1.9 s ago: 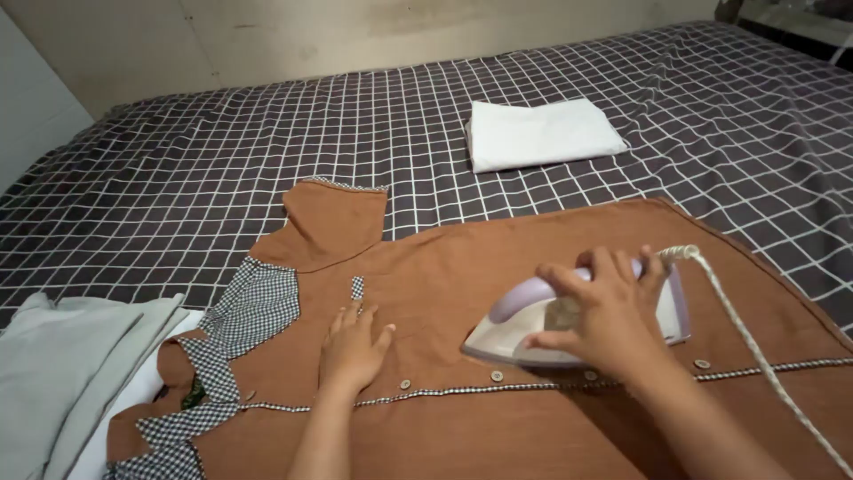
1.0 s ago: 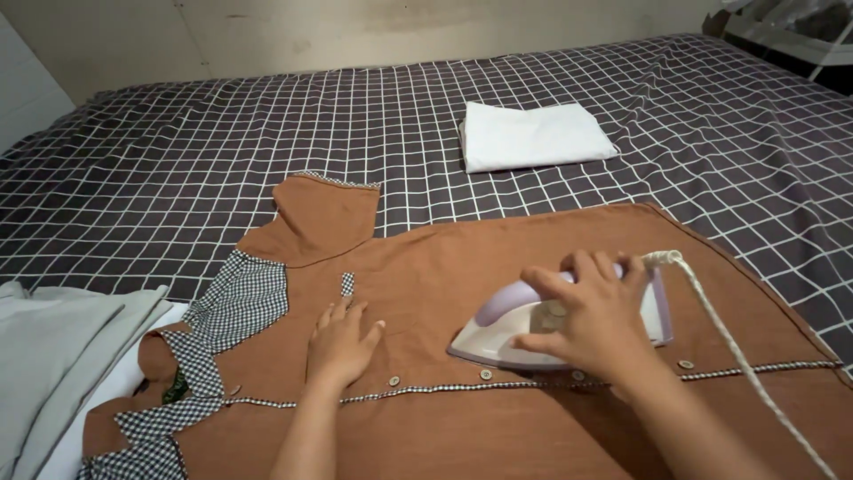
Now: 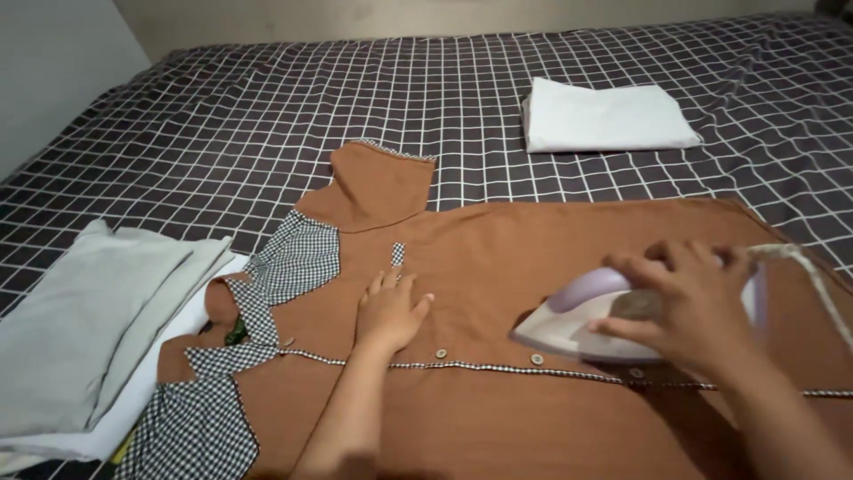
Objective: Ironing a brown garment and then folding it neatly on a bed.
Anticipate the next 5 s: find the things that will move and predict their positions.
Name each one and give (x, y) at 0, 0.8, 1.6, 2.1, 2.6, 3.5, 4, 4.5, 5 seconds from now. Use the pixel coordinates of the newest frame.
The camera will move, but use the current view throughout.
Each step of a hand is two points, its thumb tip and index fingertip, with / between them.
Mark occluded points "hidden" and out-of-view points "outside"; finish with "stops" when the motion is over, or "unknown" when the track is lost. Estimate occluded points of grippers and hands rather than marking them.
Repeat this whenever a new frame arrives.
white and lavender iron: (640, 316) (717, 305) (753, 302) (647, 313) (738, 305) (766, 306) (650, 317) (749, 300) (644, 307)
right hand: (597, 331)/(609, 267) (665, 304)/(691, 248) (697, 294)/(741, 245) (602, 325)/(627, 264) (687, 304)/(727, 252) (711, 298)/(766, 249) (606, 323)/(630, 268) (694, 292)/(736, 243) (599, 308)/(617, 256)

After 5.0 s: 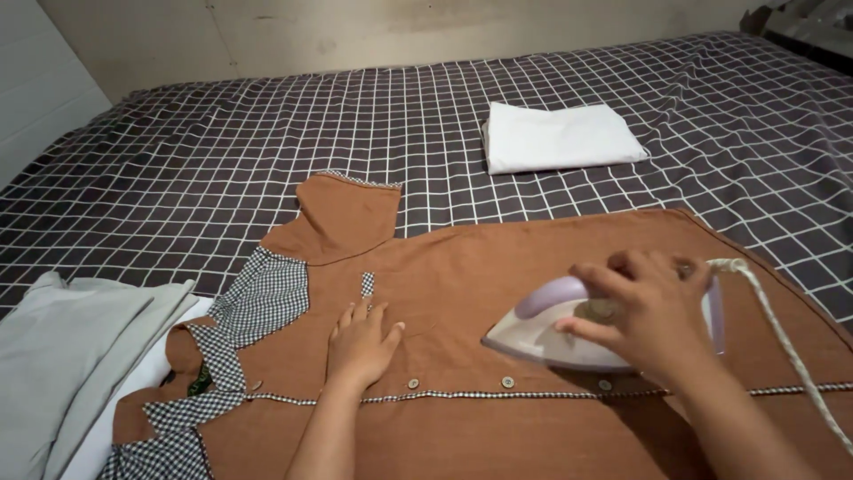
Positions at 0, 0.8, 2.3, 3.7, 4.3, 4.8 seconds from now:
white and lavender iron: (604, 323) (627, 312) (685, 313) (667, 312) (663, 309) (653, 315)
right hand: (563, 327)/(575, 274) (610, 294)/(602, 261) (686, 281)/(677, 262) (674, 280)/(659, 266) (656, 282)/(637, 256) (642, 293)/(622, 261)

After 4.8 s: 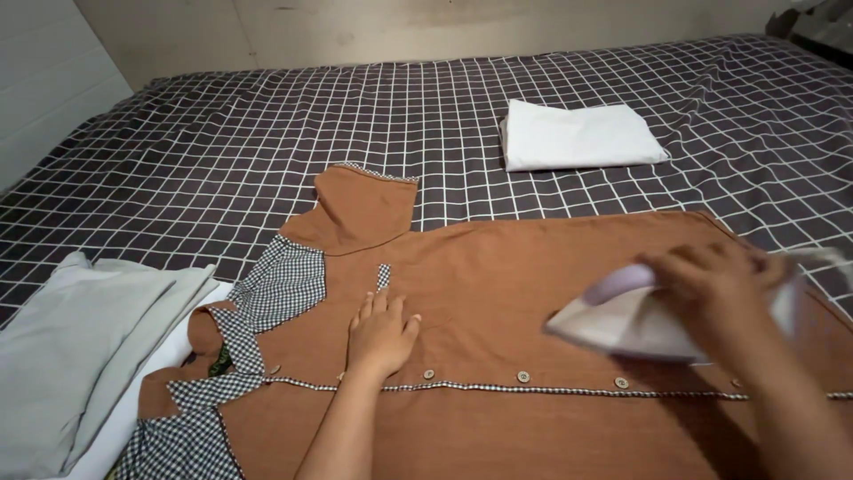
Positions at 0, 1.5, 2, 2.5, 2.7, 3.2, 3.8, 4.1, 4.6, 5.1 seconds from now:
white and lavender iron: (676, 315) (449, 322) (451, 317) (482, 316) (393, 326) (366, 318) (363, 314) (365, 310) (368, 326) (363, 296)
left hand: (415, 319)/(400, 296) (295, 335)/(279, 306) (291, 331)/(279, 304) (292, 332)/(280, 304) (284, 327)/(278, 305) (285, 331)/(276, 310) (285, 334)/(280, 310) stops
right hand: (665, 293)/(647, 260) (385, 318)/(415, 276) (395, 313)/(418, 265) (425, 313)/(458, 270) (334, 321)/(360, 276) (320, 317)/(347, 274) (322, 312)/(346, 271) (320, 309)/(347, 268) (323, 322)/(351, 286) (317, 288)/(351, 252)

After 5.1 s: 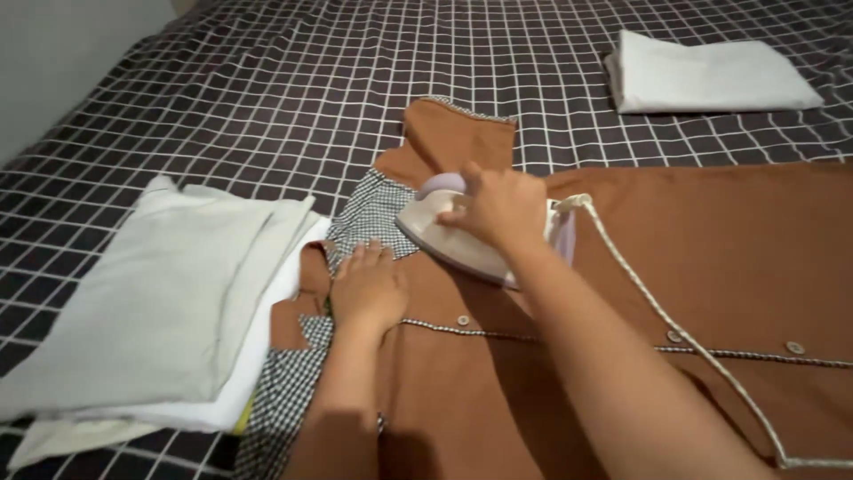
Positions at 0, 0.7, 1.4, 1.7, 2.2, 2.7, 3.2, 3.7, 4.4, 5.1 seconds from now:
white and lavender iron: (485, 233) (474, 243) (473, 252) (473, 251) (451, 221) (478, 263) (454, 223) (473, 261) (457, 231) (459, 226)
left hand: (397, 271)/(385, 248) (394, 269)/(377, 243) (388, 271)/(374, 240) stops
right hand: (438, 221)/(472, 186) (430, 232)/(463, 201) (428, 239)/(447, 196) (424, 239)/(461, 206) (403, 203)/(442, 177) (429, 255)/(457, 216) (407, 207)/(444, 181) (423, 252)/(452, 219) (412, 215)/(446, 189) (409, 213)/(451, 188)

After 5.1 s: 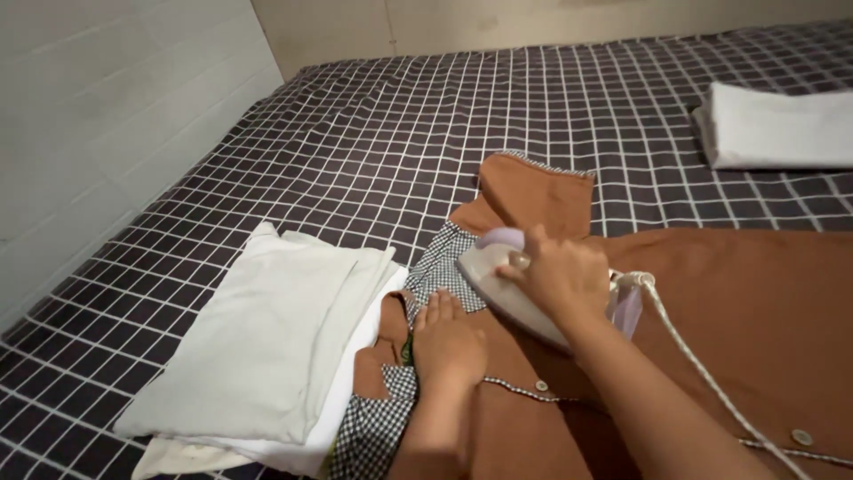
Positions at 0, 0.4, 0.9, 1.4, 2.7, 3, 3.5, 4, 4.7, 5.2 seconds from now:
white and lavender iron: (546, 289) (546, 298) (562, 312) (539, 287) (543, 302) (561, 328) (556, 296) (559, 319) outside outside
left hand: (478, 331)/(450, 295) (473, 327)/(447, 293) (476, 324)/(451, 296) (475, 327)/(447, 294) (470, 323)/(444, 294) (466, 326)/(444, 294) (467, 332)/(444, 299) (462, 324)/(442, 299) stops
right hand: (496, 272)/(539, 250) (504, 276)/(529, 246) (507, 300)/(548, 266) (488, 275)/(529, 247) (501, 294)/(530, 255) (514, 326)/(543, 285) (506, 280)/(546, 257) (515, 312)/(543, 275) outside outside

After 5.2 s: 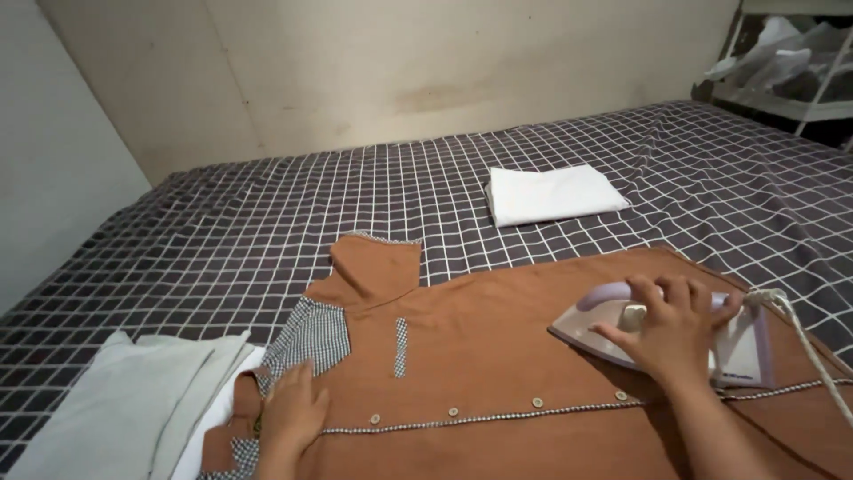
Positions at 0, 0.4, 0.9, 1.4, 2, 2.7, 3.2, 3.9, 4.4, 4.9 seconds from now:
white and lavender iron: (664, 333) (666, 340) (598, 351) (663, 336) (658, 333) (620, 346) (643, 346) (672, 339) (628, 342) (641, 344)
left hand: (323, 390)/(307, 361) (335, 388)/(344, 353) (454, 347)/(447, 330) (497, 364)/(483, 343) (484, 359)/(481, 345) stops
right hand: (597, 332)/(630, 288) (594, 336)/(631, 293) (544, 371)/(554, 310) (599, 343)/(620, 289) (594, 339)/(611, 290) (565, 362)/(584, 309) (582, 358)/(604, 306) (608, 346)/(634, 298) (573, 356)/(589, 302) (586, 354)/(605, 304)

